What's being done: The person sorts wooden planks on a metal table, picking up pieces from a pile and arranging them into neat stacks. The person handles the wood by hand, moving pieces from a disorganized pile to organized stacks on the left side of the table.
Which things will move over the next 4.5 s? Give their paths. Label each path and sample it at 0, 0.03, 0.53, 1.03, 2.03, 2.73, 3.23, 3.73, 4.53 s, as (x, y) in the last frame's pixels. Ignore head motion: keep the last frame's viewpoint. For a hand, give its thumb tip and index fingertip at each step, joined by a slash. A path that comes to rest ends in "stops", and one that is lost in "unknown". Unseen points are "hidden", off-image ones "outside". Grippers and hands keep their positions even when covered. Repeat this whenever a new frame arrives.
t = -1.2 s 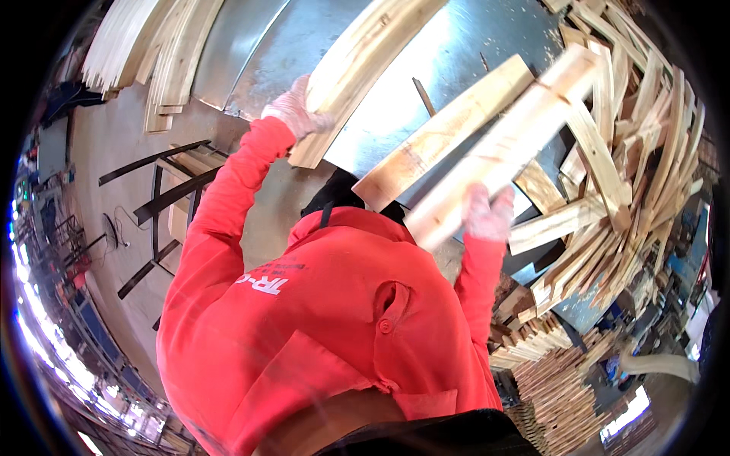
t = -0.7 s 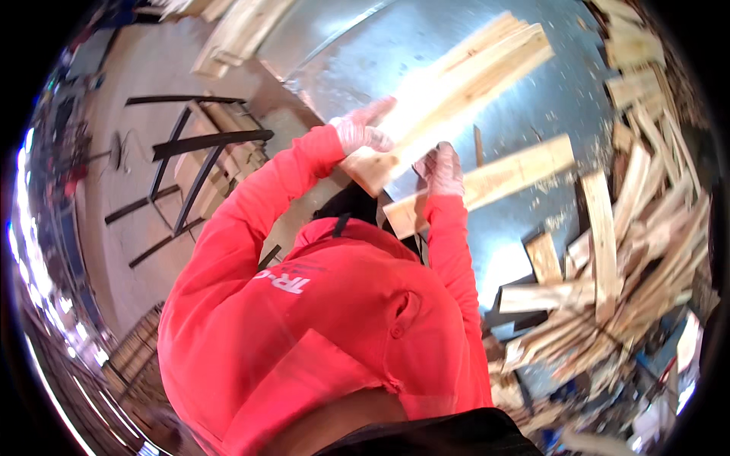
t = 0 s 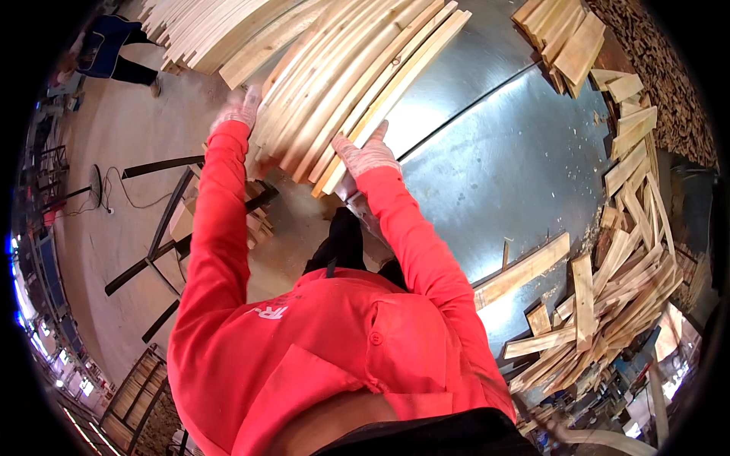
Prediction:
bundle of curved wooden planks: (382, 91) (373, 87) (360, 70) (348, 74) stops
pale knotty wooden plank: (397, 100) (388, 95) (383, 78) hidden hidden hidden hidden hidden hidden
long light wooden plank: (519, 274) (519, 274) (519, 274) (510, 273) (494, 270) (466, 169) (450, 199) stops
flat pale wooden plank: (583, 302) (583, 302) (583, 302) (583, 302) (549, 298) (467, 179) (469, 217) (469, 217) hidden
wide curved wooden plank: hidden hidden hidden (580, 311) (580, 311) (595, 275) (532, 283) (521, 269) (482, 275)
pinkish wooden plank: hidden hidden hidden hidden (575, 306) (575, 306) (559, 304) hidden hidden
slightly curved wooden plank: hidden hidden hidden hidden hidden hidden (598, 300) (598, 294) (580, 334)
left hand: (265, 92)/(264, 97) (255, 96)/(252, 103) (296, 100)/(279, 65) (480, 246)/(511, 224) (470, 304)/(475, 269) (410, 226)/(412, 190) (516, 300)/(513, 291) (507, 287)/(500, 274) (487, 283)/(484, 265)
right hand: (338, 141)/(391, 125) (329, 140)/(384, 123) (319, 143)/(354, 138) (489, 273)/(516, 281) (506, 319)/(540, 309) (559, 312)/(584, 309) (543, 325)/(528, 309) (566, 292)/(580, 298) (563, 315)/(586, 297)

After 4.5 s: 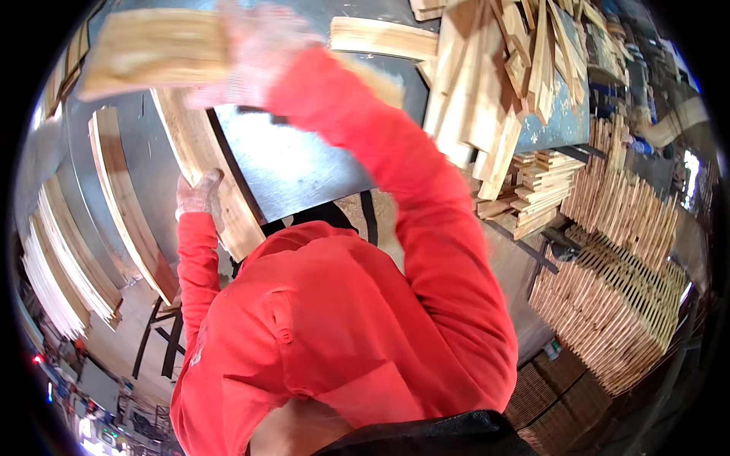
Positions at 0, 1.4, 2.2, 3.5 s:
long light wooden plank: (123, 205) (123, 205) (123, 205) (122, 184)
wide curved wooden plank: (205, 171) (179, 146) (172, 163) (172, 163)
left hand: (214, 169)/(203, 161) (199, 207)/(156, 185) (195, 181)/(207, 158) (147, 235)/(134, 228)
right hand: (214, 86)/(256, 3) (360, 227)/(316, 180) (255, 202)/(257, 174) (169, 267)/(172, 260)

